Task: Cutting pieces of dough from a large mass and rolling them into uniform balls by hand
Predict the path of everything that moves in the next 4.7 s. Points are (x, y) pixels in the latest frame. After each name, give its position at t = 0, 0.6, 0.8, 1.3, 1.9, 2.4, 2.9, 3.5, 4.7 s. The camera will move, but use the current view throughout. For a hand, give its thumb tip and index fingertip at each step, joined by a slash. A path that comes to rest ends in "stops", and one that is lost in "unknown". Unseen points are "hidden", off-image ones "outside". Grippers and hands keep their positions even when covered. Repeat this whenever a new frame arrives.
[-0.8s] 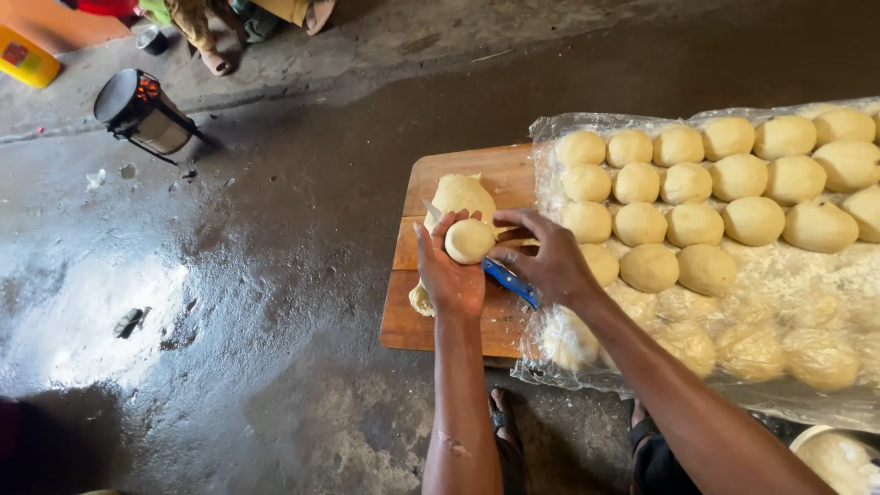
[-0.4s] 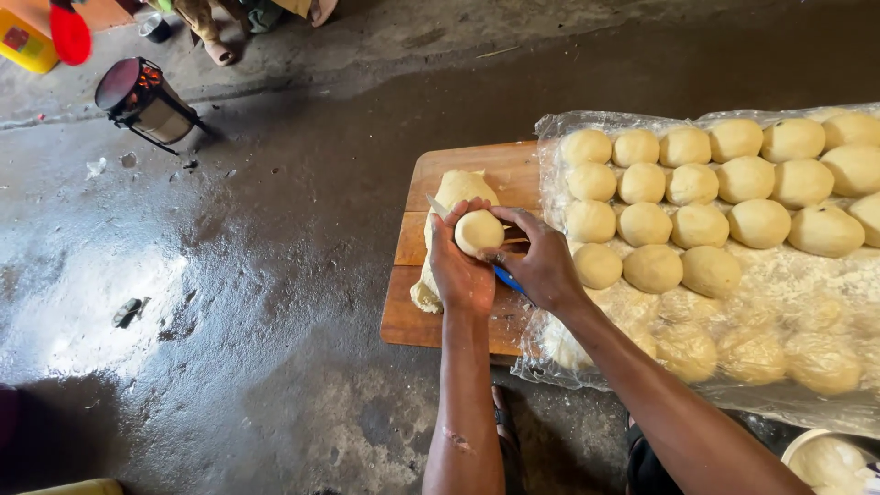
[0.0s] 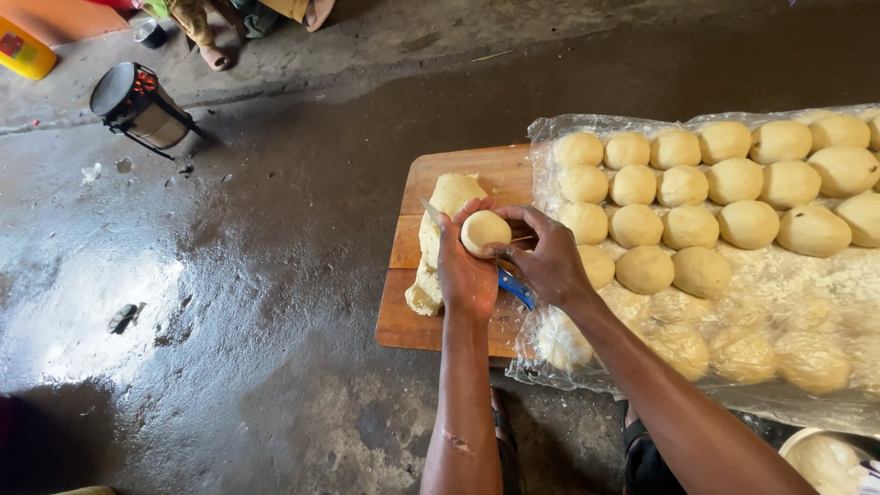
round dough ball: (485, 232) (484, 236) (484, 237) (483, 237) (510, 213) (528, 216) (556, 223) (650, 189) (761, 270)
left hand: (438, 217)/(475, 202) (441, 216)/(474, 212) (442, 216)/(471, 216) (443, 214)/(472, 217) (502, 217)/(491, 195) (528, 223)/(509, 200) (552, 235)/(538, 203) (512, 225)/(512, 214) (476, 219)/(503, 248)
right hand: (490, 245)/(496, 213) (489, 248)/(495, 219) (485, 249)/(495, 219) (485, 252)/(494, 223) (516, 231)/(538, 184) (530, 239)/(542, 193) (547, 244)/(558, 199) (646, 206)/(677, 162) (756, 252)/(782, 230)

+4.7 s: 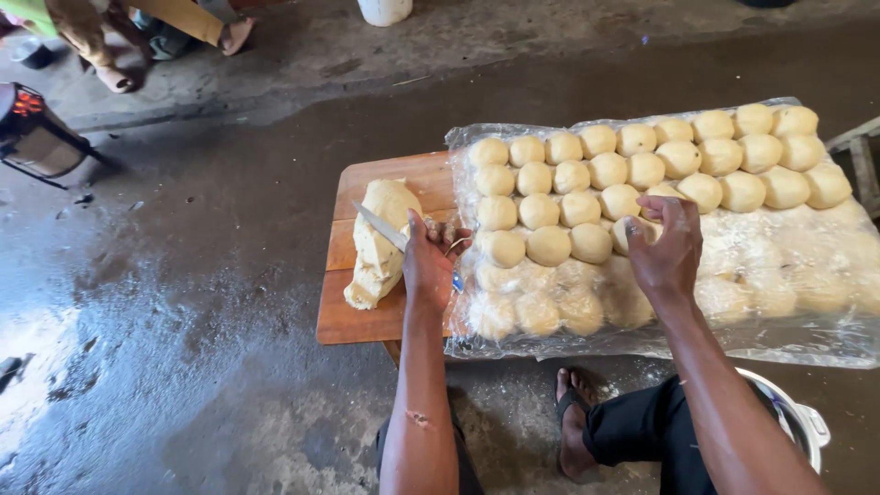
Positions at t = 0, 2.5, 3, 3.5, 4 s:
round dough ball: (633, 234) (650, 239) (650, 239) (650, 239) hidden
right hand: (629, 222)/(644, 203) (458, 265)/(454, 261) (473, 268)/(471, 264) (484, 263)/(476, 258) (474, 272)/(470, 266)

